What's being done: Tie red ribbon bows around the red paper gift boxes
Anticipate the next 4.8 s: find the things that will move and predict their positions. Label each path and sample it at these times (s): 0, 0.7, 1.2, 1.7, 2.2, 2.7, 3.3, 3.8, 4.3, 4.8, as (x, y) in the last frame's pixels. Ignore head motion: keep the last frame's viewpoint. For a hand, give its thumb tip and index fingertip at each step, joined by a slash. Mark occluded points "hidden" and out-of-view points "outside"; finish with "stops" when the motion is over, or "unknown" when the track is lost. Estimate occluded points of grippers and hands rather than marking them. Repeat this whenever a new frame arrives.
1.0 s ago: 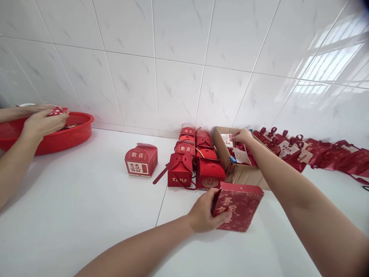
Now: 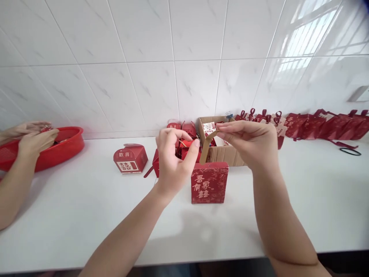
gold ribbon strap: (207, 143) (222, 134) (215, 129) (213, 130) (214, 159) (222, 181) (237, 182) (228, 180) (217, 169) (216, 168)
left hand: (195, 142)/(191, 145) (225, 147)/(223, 141) (218, 138)/(219, 136) (213, 137)/(217, 140) (213, 146)/(216, 156) (216, 157)/(205, 167) (215, 176)/(211, 154) (204, 170)/(207, 162) (203, 164)/(205, 164) (201, 165)/(203, 167)
right hand: (220, 135)/(222, 131) (225, 140)/(231, 129) (223, 136)/(225, 113) (220, 135)/(216, 122) (220, 150)/(218, 145) (224, 164)/(229, 158) (232, 175)/(229, 175) (223, 178)/(222, 180) (214, 163)/(209, 165) (213, 160)/(211, 161)

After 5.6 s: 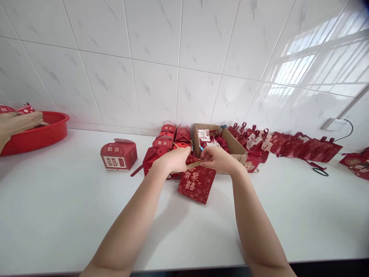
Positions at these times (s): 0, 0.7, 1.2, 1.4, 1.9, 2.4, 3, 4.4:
red floral gift pouch with gold characters: (197, 181) (198, 182) (194, 181) (192, 175) (192, 174) (198, 172) (196, 173) (212, 155)
gold ribbon strap: (195, 164) (193, 162) (189, 150) (193, 152) (209, 170) (206, 162) (203, 158) (200, 156)
left hand: (186, 171)/(187, 163) (184, 165)/(180, 166) (185, 136)/(190, 138) (186, 146)/(202, 142) (199, 153)/(216, 151) (205, 154)/(218, 152) (211, 154)/(214, 159) (202, 151)/(214, 154)
right hand: (204, 164)/(204, 161) (205, 162)/(204, 163) (204, 162)/(201, 162) (209, 160)/(205, 162) (217, 162)/(211, 168) (220, 158)/(214, 162) (221, 158)/(215, 162) (218, 153)/(210, 149)

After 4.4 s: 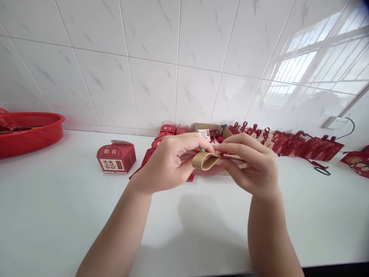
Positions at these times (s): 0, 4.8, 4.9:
red floral gift pouch with gold characters: (216, 160) (281, 148) (281, 148)
red gift box with rounded flaps: (116, 157) (201, 205) (201, 205)
left hand: (206, 156)/(219, 159) (186, 227)/(183, 179) (186, 228)/(183, 180)
right hand: (223, 157)/(215, 153) (260, 150)/(257, 148) (243, 145)/(239, 144)

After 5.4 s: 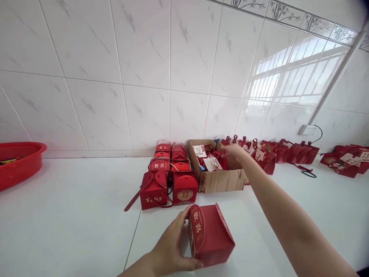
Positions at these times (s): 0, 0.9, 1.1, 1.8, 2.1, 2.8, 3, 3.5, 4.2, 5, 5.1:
red gift box with rounded flaps: (210, 235) (212, 237) (212, 237) (212, 237) (212, 237) (215, 237) (215, 236) (215, 237) (216, 237) (219, 239) (220, 240)
red satin ribbon: hidden (227, 176) (228, 183) (235, 192) (242, 220) (262, 222) (265, 223) (268, 227) (264, 227) (251, 236) (251, 236)
left hand: (199, 272)/(191, 207) (192, 185)/(193, 171) (228, 184)/(221, 165) (202, 197)/(210, 195) (227, 198)/(233, 200) (219, 211)/(216, 214) (219, 214)/(216, 215) (219, 219)/(217, 219) (219, 219)/(218, 215) (221, 219)/(210, 222) (222, 216)/(211, 220)

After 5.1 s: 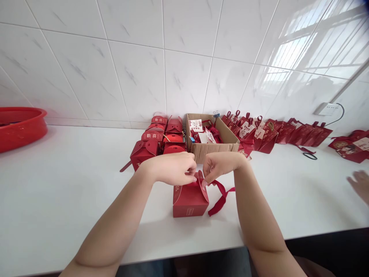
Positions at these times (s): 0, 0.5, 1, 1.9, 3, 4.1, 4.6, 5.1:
red gift box with rounded flaps: (190, 197) (189, 195) (190, 196) (186, 198) (185, 198) (186, 195) (186, 195) (171, 197)
red satin ribbon: (220, 196) (205, 172) (222, 157) (204, 191) (203, 189) (176, 163) (174, 163) (200, 157)
left hand: (196, 179)/(186, 182) (198, 151)/(189, 160) (190, 183)/(169, 184) (175, 181)/(164, 187) (174, 180)/(163, 187) (167, 143)/(165, 148) (154, 116)/(152, 123) (137, 109)/(137, 119)
right hand: (204, 189)/(212, 186) (213, 163)/(203, 165) (253, 122)/(246, 130) (189, 177)/(194, 178) (189, 171)/(195, 175) (210, 164)/(209, 164) (223, 191)/(218, 196) (215, 137)/(223, 150)

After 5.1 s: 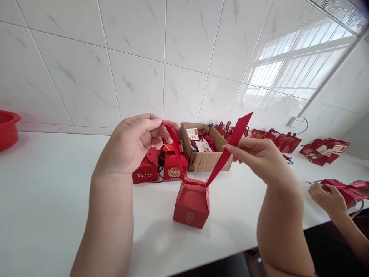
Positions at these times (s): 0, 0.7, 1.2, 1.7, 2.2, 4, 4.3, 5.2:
red satin ribbon: (218, 165) (212, 162) (212, 159) (212, 161) (210, 161) (204, 147) (204, 149) (188, 165)
left hand: (161, 122)/(162, 131) (175, 121)/(173, 111) (192, 122)/(183, 115) (196, 124)/(182, 120) (201, 127)/(194, 119) (220, 139)/(206, 145) (210, 156)/(201, 143) (188, 162)/(181, 168)
right hand: (227, 147)/(232, 158) (224, 137)/(223, 143) (221, 134)/(216, 132) (219, 134)/(217, 131) (217, 136)/(213, 133) (205, 149)/(204, 164) (207, 136)/(206, 153) (192, 165)/(197, 176)

